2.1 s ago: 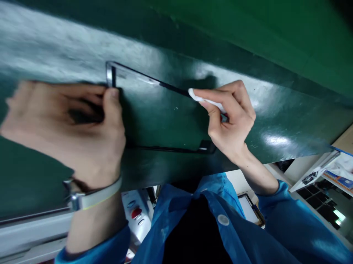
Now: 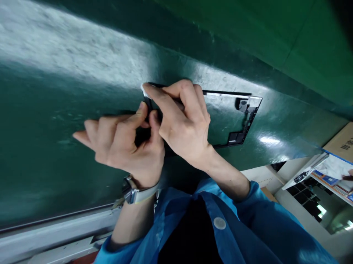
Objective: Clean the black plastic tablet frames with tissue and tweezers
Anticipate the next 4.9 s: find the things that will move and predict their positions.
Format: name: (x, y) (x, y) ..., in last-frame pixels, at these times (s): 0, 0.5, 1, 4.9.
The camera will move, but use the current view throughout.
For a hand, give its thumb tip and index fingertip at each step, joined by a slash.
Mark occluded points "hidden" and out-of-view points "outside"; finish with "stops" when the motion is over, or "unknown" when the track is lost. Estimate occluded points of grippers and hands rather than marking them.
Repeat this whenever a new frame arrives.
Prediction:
black plastic tablet frame: (199, 120) (194, 120) (194, 122) (201, 133)
white tissue: (145, 90) hidden hidden (241, 106)
left hand: (156, 118)/(149, 110) (146, 114)/(146, 111) (154, 114)/(143, 108) unknown
right hand: (147, 104)/(141, 85) (152, 98)/(135, 90) (163, 90)/(152, 89) (251, 112)/(237, 100)

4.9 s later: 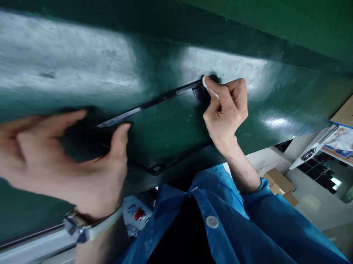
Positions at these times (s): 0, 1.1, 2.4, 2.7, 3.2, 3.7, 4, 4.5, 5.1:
black plastic tablet frame: (163, 126) (167, 127) (163, 134) (161, 134) (168, 134) stops
white tissue: (207, 84) (125, 111) (125, 114) (128, 110) (107, 122) (121, 114) (130, 108) (109, 89) (64, 64)
right hand: (219, 89)/(201, 78) (122, 120)/(114, 108) (73, 125)/(109, 115) (61, 129)/(120, 116) (42, 142)/(108, 116) unknown

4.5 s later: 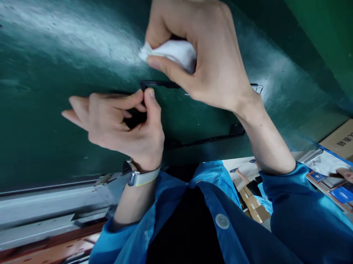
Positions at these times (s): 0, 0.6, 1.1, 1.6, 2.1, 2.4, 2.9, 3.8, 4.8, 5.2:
black plastic tablet frame: (200, 114) (198, 115) (203, 118) (205, 118) (204, 116) (201, 114) (196, 192) hidden hidden hidden
white tissue: (171, 54) outside stops
left hand: (154, 93)/(142, 105) (149, 96)/(135, 105) (151, 97)/(140, 106) (156, 99)/(140, 105) (155, 95)/(145, 103) (136, 91)/(133, 85) (105, 193)/(144, 170) unknown
right hand: (152, 67)/(166, 50) (145, 74)/(180, 85) (129, 67)/(164, 82) (166, 84)/(172, 82) (191, 85)/(193, 87) (241, 87)/(246, 66) (222, 139)/(224, 124) unknown

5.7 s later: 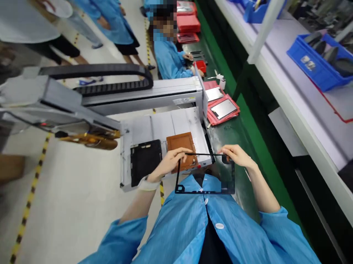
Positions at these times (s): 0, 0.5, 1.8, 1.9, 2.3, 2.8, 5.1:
black plastic tablet frame: (205, 174) (200, 166) (145, 160) stops
left hand: (185, 152)/(186, 153) (173, 161)/(170, 163) (150, 174)/(149, 168) (150, 175)/(149, 168) (156, 179)/(157, 172) (161, 181)/(165, 174) outside
right hand: (222, 150)/(220, 152) (216, 162)/(217, 164) (161, 176)/(166, 170) (157, 180)/(161, 174) (156, 185)/(159, 178) (177, 189)/(183, 186) unknown

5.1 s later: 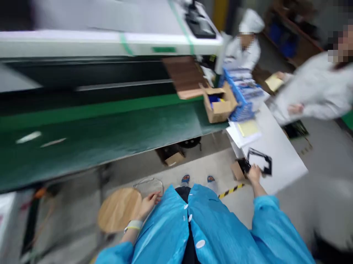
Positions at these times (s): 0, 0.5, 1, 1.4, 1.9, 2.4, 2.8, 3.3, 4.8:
stack of black plastic tablet frames: hidden (247, 161) (105, 216) outside outside outside hidden hidden hidden
left hand: (162, 192)/(162, 193) (180, 209)/(180, 210) unknown

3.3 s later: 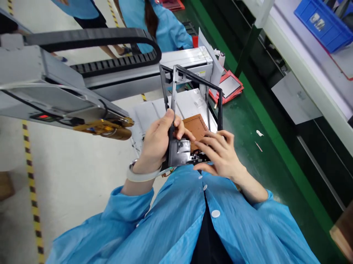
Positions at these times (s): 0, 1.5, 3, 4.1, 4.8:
stack of black plastic tablet frames: (193, 117) (169, 133) (158, 138) (228, 145) (234, 143)
left hand: (173, 107)/(177, 128) (127, 139)/(149, 157) (125, 151)/(137, 170) (222, 143)/(218, 144) (254, 137)/(253, 135)
right hand: (196, 164)/(197, 147) (208, 155)/(202, 146) (208, 172)/(202, 155) (238, 152)/(239, 152) (252, 150)/(250, 152)

